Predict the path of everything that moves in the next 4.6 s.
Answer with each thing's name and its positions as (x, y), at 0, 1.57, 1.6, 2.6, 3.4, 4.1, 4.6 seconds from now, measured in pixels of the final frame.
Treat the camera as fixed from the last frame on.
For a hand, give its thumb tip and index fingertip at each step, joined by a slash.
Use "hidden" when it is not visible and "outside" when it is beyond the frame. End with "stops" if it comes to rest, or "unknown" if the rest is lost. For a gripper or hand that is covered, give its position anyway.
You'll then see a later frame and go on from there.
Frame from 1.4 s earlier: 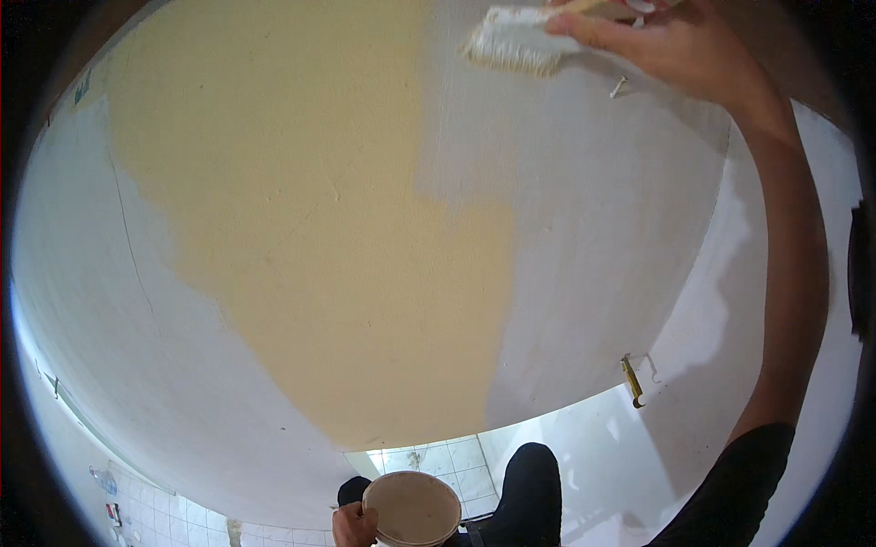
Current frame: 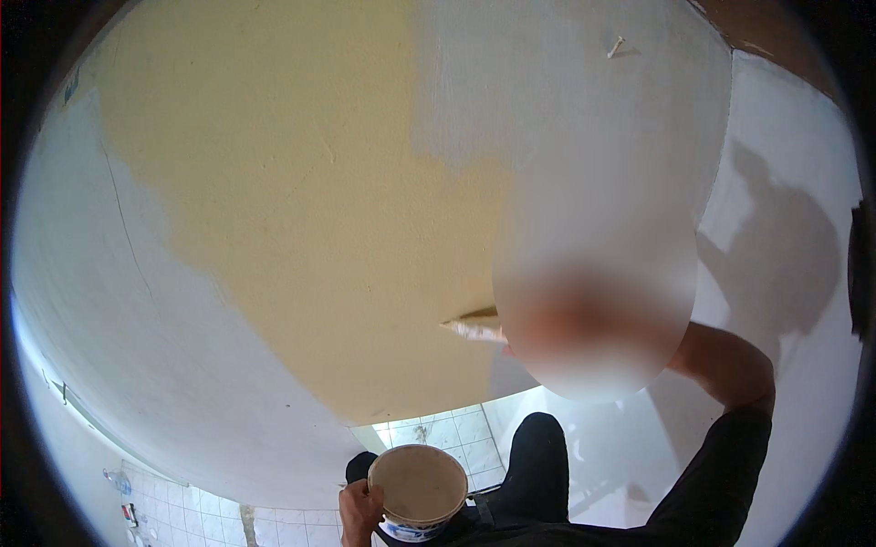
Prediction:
wide paintbrush with red-marked wooden handle: (485, 328) (507, 298) (508, 283) (496, 362) (520, 214) (514, 280) (483, 113)
right hand: (514, 346)/(514, 332) (535, 309)/(539, 301) (538, 297)/(543, 290) (517, 379)/(528, 366) (540, 276)/(551, 277) (546, 301)/(547, 296) (510, 168)/(517, 162)

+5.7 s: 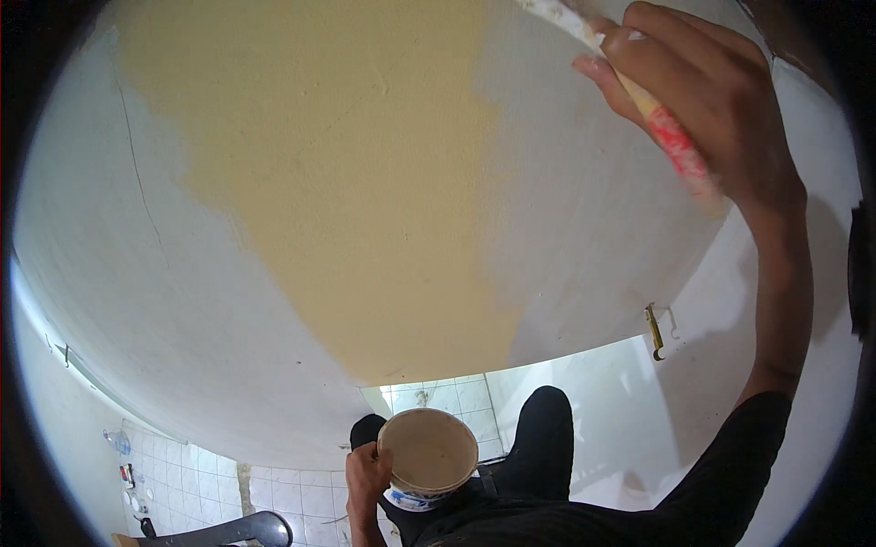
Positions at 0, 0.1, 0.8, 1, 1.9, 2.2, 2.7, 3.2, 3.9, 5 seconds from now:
wide paintbrush with red-marked wooden handle: (572, 22) (548, 47) (506, 254) (534, 133) (510, 271) (546, 149) (526, 247) (516, 250) (620, 148) (463, 452)
right hand: (591, 83)/(621, 79) (564, 119)/(587, 112) (523, 272)/(538, 260) (562, 160)/(571, 144) (515, 303)/(528, 289) (563, 190)/(574, 168) (521, 311)/(536, 298) (535, 271)/(552, 260) (615, 216)/(633, 206) (473, 439)/(483, 444)

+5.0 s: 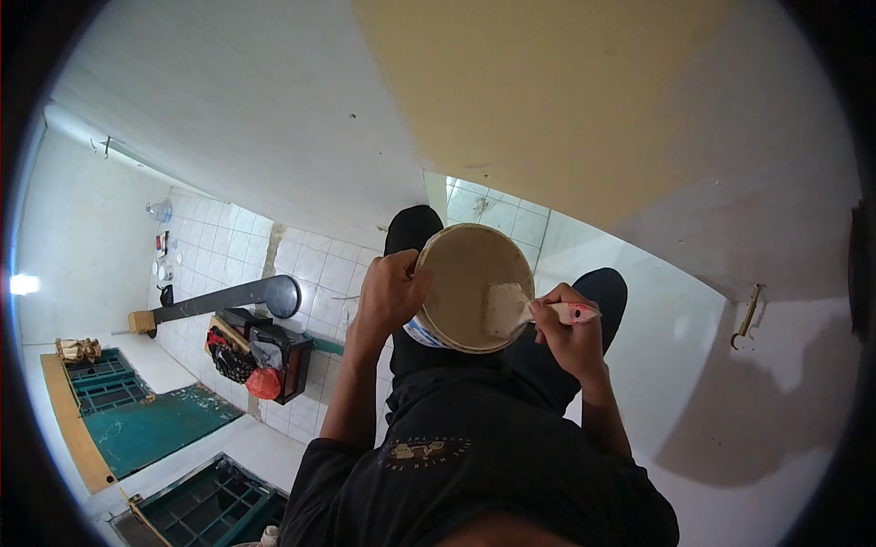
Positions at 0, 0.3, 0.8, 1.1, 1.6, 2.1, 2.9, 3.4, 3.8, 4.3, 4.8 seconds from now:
wide paintbrush with red-marked wooden handle: (515, 309) (522, 314) (491, 302) (464, 281) (457, 281) (485, 281) (535, 298) (531, 289) (553, 279) (613, 278) (620, 264)
right hand: (535, 301)/(541, 313) (544, 309)/(555, 321) (506, 295)/(522, 304) (457, 282)/(473, 289) (446, 283)/(460, 286) (498, 276)/(508, 282) (576, 296)/(571, 314) (564, 289)/(563, 303) (579, 286)/(576, 304) (640, 314)/(623, 319) (630, 300)/(612, 301)

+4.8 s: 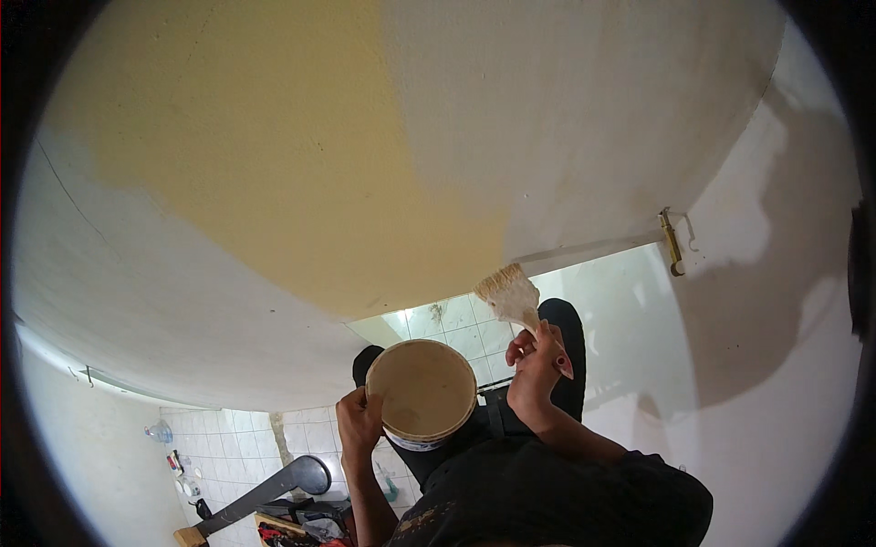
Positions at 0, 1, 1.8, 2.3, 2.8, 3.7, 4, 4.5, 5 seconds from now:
wide paintbrush with red-marked wooden handle: (519, 301) (511, 228) (479, 307) (483, 194) (474, 272) (501, 45) (490, 202) (497, 264) (555, 76)
right hand: (544, 321)/(533, 331) (532, 288)/(544, 292) (500, 335)/(500, 324) (532, 235)/(538, 238) (484, 326)/(494, 303) (553, 149)/(567, 141) (512, 257)/(526, 256) (522, 294)/(525, 286) (602, 171)/(626, 171)

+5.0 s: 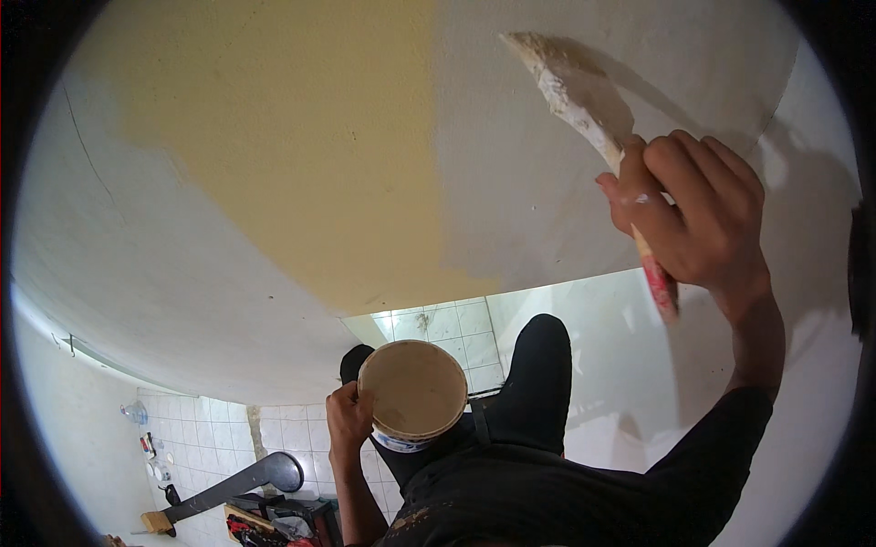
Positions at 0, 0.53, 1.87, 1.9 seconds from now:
wide paintbrush with red-marked wooden handle: (580, 98) (491, 299) (485, 315) (488, 319)
right hand: (613, 188)/(635, 189) (510, 324)/(521, 318) (504, 339)/(508, 340) (502, 340)/(508, 342)

